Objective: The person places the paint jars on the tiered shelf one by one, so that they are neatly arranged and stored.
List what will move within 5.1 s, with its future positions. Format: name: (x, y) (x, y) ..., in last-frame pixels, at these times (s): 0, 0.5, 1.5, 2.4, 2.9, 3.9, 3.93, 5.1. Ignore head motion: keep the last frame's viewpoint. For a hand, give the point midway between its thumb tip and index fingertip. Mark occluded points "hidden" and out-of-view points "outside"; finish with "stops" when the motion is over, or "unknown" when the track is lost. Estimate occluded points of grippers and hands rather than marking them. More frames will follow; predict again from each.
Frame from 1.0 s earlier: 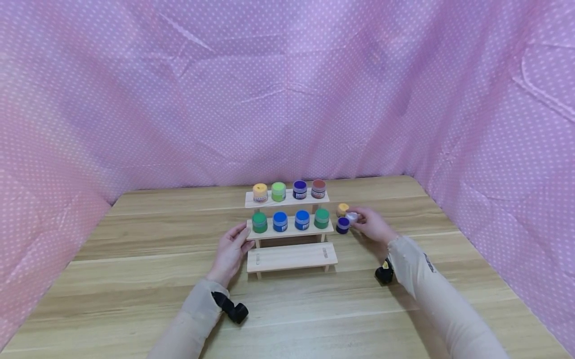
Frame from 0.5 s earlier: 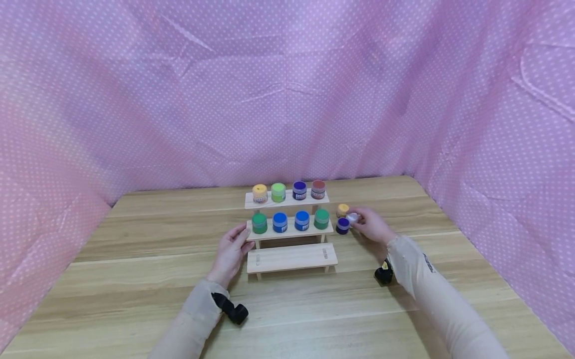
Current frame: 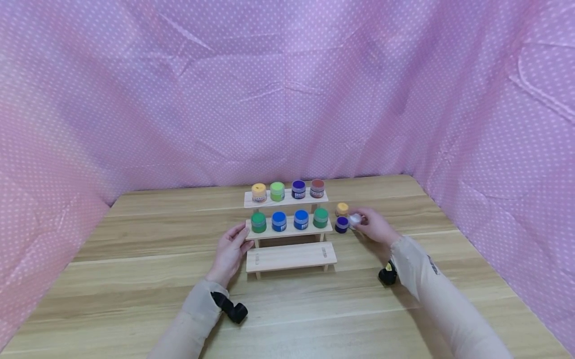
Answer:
white paint jar: (354, 220) (360, 225) (361, 218) (351, 208) (339, 209) (303, 224) (302, 225) (267, 254)
right hand: (351, 221) (356, 226) (359, 218) (348, 208) (336, 208) (298, 225) (296, 227) (259, 256)

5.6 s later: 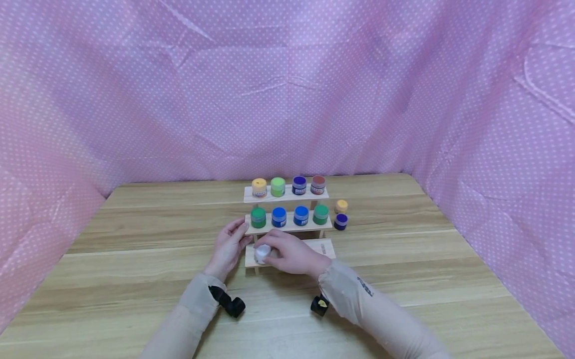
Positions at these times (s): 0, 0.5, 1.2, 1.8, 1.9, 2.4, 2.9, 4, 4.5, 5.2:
right hand: (254, 256) (253, 256) (252, 255) (253, 255) (254, 253) (267, 246) (287, 230) (337, 201) (340, 208) (341, 216)

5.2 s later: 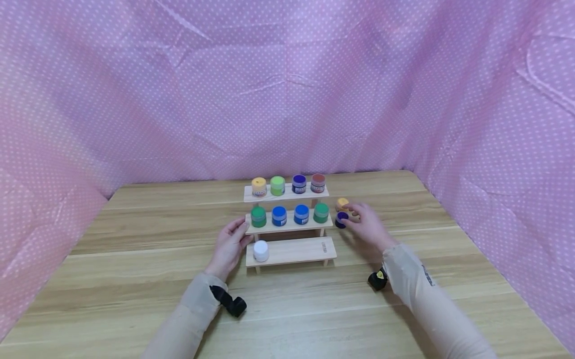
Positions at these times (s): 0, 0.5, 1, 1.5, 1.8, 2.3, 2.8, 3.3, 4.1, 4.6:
dark purple paint jar: (341, 219) (341, 219) (342, 219) (342, 219) (342, 219) (341, 220) (341, 216) (345, 208) (348, 201) (340, 205)
right hand: (342, 214) (337, 217) (338, 218) (339, 218) (338, 219) (336, 220) (337, 216) (342, 207) (346, 198) (337, 204)

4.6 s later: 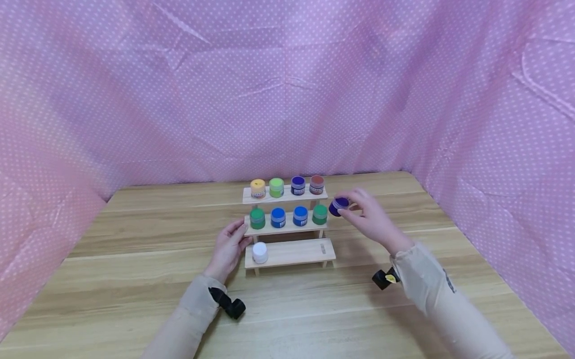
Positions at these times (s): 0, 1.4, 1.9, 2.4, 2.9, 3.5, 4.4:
dark purple paint jar: (339, 206) (284, 244) (283, 247) (282, 250) stops
right hand: (336, 205) (277, 246) (276, 248) (275, 251) (273, 253) (273, 255) (287, 239)

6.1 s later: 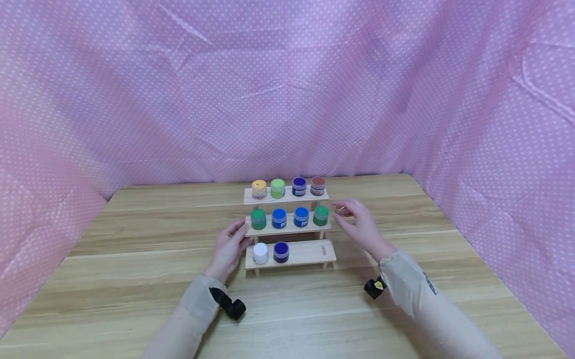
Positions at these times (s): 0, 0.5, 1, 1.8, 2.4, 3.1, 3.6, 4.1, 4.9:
right hand: (332, 211) (340, 205) (340, 204) (336, 206) (336, 207) (336, 210) (335, 213) (338, 216) (342, 217)

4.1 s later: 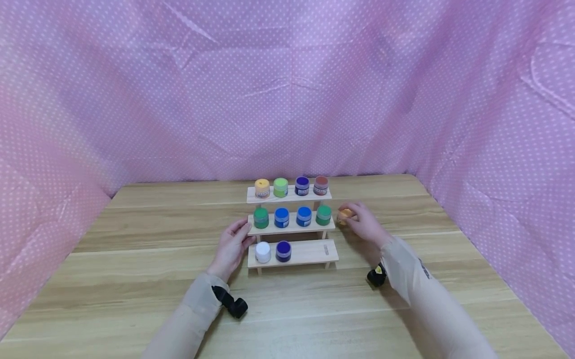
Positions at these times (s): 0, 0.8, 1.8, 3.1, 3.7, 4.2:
yellow-orange paint jar: (344, 215) (349, 217) (316, 244) (308, 248) stops
right hand: (340, 216) (345, 217) (310, 246) (302, 251) stops

